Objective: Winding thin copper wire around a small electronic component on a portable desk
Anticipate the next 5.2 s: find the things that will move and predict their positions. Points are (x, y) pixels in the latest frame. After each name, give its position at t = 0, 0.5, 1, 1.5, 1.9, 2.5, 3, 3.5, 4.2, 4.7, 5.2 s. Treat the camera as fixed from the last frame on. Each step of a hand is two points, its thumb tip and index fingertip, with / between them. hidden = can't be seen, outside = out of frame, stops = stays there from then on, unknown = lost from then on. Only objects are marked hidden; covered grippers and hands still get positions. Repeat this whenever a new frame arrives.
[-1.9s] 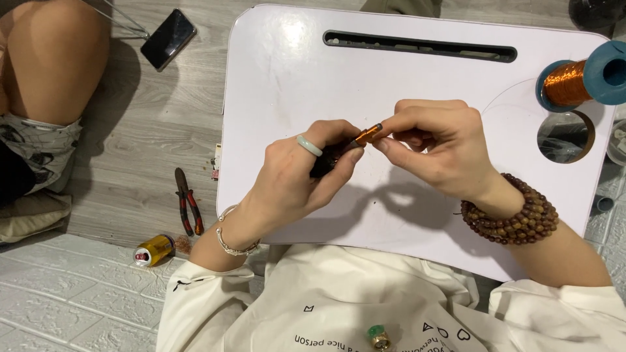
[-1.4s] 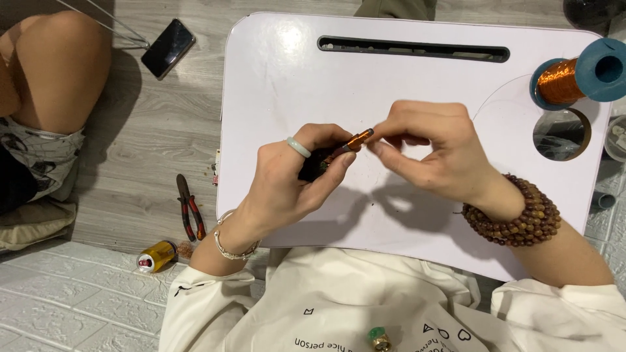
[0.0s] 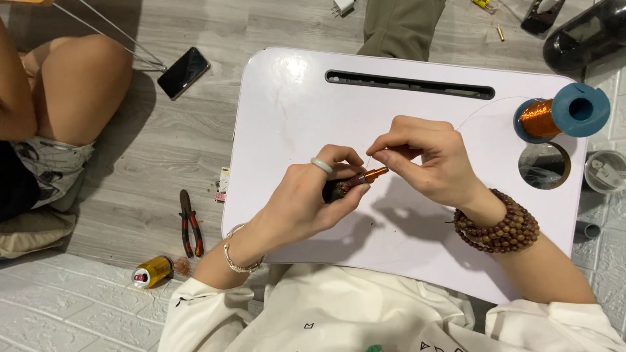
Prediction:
small dark component with copper coil: (360, 179) (355, 174) (346, 159) (346, 148) (351, 156) (347, 156) (345, 157) (341, 153) (332, 160) (320, 167) (312, 192)
thin copper wire strand: (369, 156) (380, 165) (384, 164) (359, 150) hidden hidden hidden (362, 139) (360, 126) (393, 100) (424, 69)
left hand: (359, 186)/(358, 163) (358, 182)/(364, 166) (351, 166)/(352, 150) (351, 156)/(351, 138) (358, 163)/(360, 147) (358, 163)/(357, 147) (352, 162)/(352, 147) (345, 158)/(349, 144) (338, 158)/(341, 148) (327, 170)/(327, 153) (323, 194)/(319, 178)
right hand: (378, 151)/(372, 153) (384, 163)/(378, 164) (395, 165)/(391, 165) (364, 156)/(354, 146) (362, 154)/(345, 144) (360, 156)/(348, 155) (356, 162)/(343, 161) (364, 146)/(361, 152) (370, 120)/(369, 121) (421, 76)/(420, 77) (503, 20)/(503, 17)

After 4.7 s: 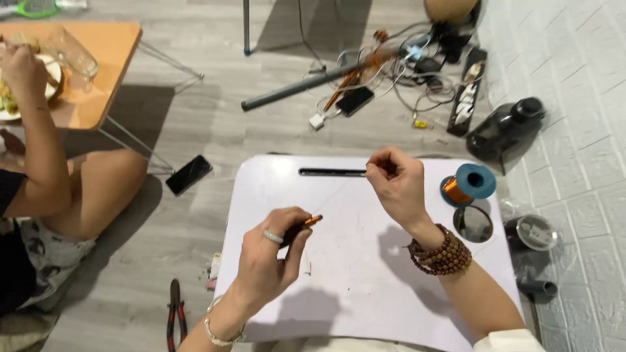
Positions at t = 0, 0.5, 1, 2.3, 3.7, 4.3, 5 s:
small dark component with copper coil: (301, 227) (296, 238) (260, 236) (277, 202) (352, 232) (363, 246) (369, 252)
thin copper wire strand: (352, 184) (367, 164) (366, 152) hidden (372, 205) (385, 211) (386, 213)
left hand: (306, 230)/(306, 216) (303, 241)/(300, 226) (276, 238)/(262, 226) (296, 207)/(285, 187) (353, 235)/(348, 220) (357, 249)/(356, 239) (365, 256)/(361, 243)
right hand: (368, 168)/(367, 169) (405, 138)/(405, 137) (422, 121)/(421, 119) (408, 193)/(414, 128) (387, 189)/(388, 185) (398, 188)/(400, 186) (389, 191)/(398, 187)

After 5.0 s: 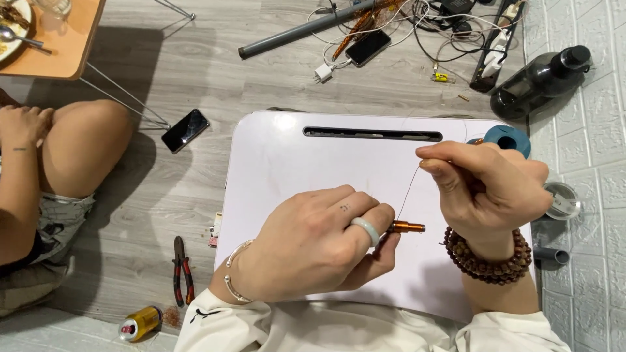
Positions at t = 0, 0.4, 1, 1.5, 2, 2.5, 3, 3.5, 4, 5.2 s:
small dark component with copper coil: (395, 226) (396, 229) (395, 235) (393, 232) (393, 232) (381, 205) (386, 197) (380, 185) (376, 188) (388, 222)
thin copper wire strand: (413, 181) (407, 178) (408, 183) (418, 181) (412, 177) (386, 165) (387, 177) (387, 192) stops
left hand: (389, 230)/(386, 215) (391, 233)/(385, 220) (392, 238)/(379, 227) (383, 239)/(373, 227) (377, 232)/(371, 226) (369, 206)/(371, 200) (372, 203)/(377, 194) (371, 193)/(379, 178) (373, 206)/(378, 180) (374, 228)/(382, 217)
right hand: (418, 156)/(429, 151) (412, 151)/(422, 148) (411, 154)/(423, 150) (425, 150)/(437, 148) (420, 151)/(428, 146) (398, 159)/(394, 157) (378, 212)/(375, 145) (385, 192)/(385, 176) (394, 186)/(399, 170) (395, 195)/(399, 185)

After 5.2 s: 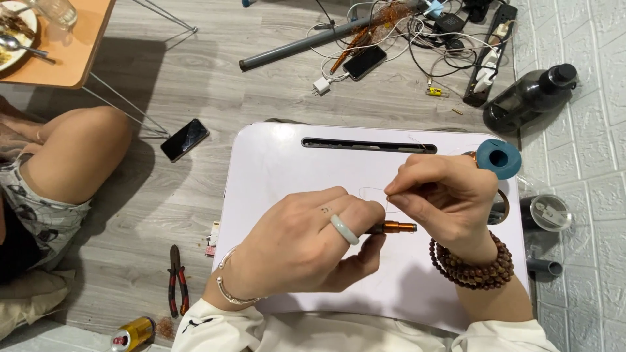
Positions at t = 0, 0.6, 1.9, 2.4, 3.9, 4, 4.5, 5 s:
small dark component with copper coil: (384, 227) (369, 187) (392, 219) (399, 233) (392, 211) (391, 206) (384, 199) (381, 191)
thin copper wire strand: (383, 195) (378, 196) (389, 212) (392, 222) (401, 190) (405, 190) (413, 189) (409, 195)
left hand: (371, 233)/(379, 222) (358, 199)/(365, 178) (377, 221)/(382, 211) (383, 241)/(390, 223) (376, 220)/(394, 201) (377, 214)/(393, 198) (371, 208)/(386, 187) (370, 198)/(377, 180)
right hand: (392, 201)/(396, 192) (387, 199)/(389, 190) (397, 219)/(398, 206) (401, 223)/(399, 215) (402, 188)/(406, 180) (406, 187)/(412, 183) (423, 195)/(418, 189) (401, 196)/(410, 168)

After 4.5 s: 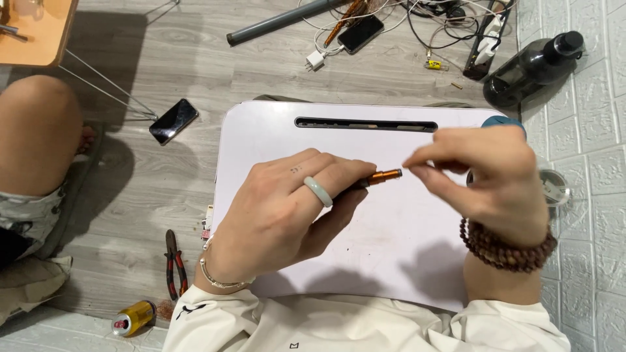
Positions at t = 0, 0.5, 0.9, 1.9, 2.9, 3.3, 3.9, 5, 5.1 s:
small dark component with copper coil: (372, 180) (369, 172) (370, 176) (361, 165) (374, 170) (378, 171) (360, 153) (385, 204) (390, 208)
thin copper wire strand: (404, 167) (398, 175) (394, 183) (388, 199) (401, 193) (402, 194) (366, 166) (382, 188) (383, 189)
left hand: (358, 190)/(372, 167) (357, 179)/(364, 160) (358, 187)/(368, 166) (353, 177)/(357, 154) (358, 182)/(366, 157) (366, 183)/(373, 160) (352, 164)/(356, 139) (368, 203)/(369, 195) (368, 208)/(375, 195)
right hand: (414, 173)/(409, 167) (391, 175)/(400, 146) (385, 183)/(377, 151) (394, 207)/(400, 202) (375, 182)/(378, 155) (373, 181)/(386, 158) (373, 175)/(373, 165) (390, 200)/(388, 187) (394, 203)/(394, 193)

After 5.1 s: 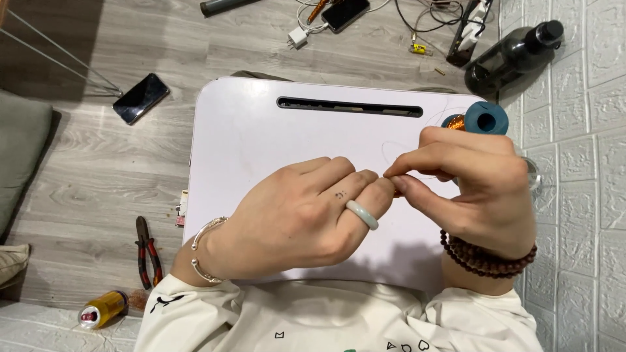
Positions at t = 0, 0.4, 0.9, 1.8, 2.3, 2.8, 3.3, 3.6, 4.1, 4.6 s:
small dark component with copper coil: (395, 194) (392, 193) (363, 146) (376, 172) (394, 193) (385, 174) (382, 167) (378, 162) stops
thin copper wire strand: (385, 174) (376, 177) (367, 157) (384, 156) (383, 162) (383, 134) (379, 131) (376, 127) (382, 118) (390, 133)
left hand: (371, 193)/(381, 180) (372, 196)/(380, 182) (356, 159)/(361, 131) (369, 173)/(379, 153) (380, 196)/(385, 182) (374, 175)/(382, 151) (362, 165)/(375, 145) (360, 169)/(374, 142) (371, 174)/(375, 138) (364, 176)/(378, 151)
right hand: (396, 189)/(396, 179) (386, 176)/(386, 173) (376, 162)/(375, 151) (385, 156)/(390, 148) (389, 158)/(391, 155) (393, 188)/(395, 158) (379, 176)/(383, 158) (376, 172)/(380, 157) (374, 167)/(385, 153) (372, 163)/(386, 154)

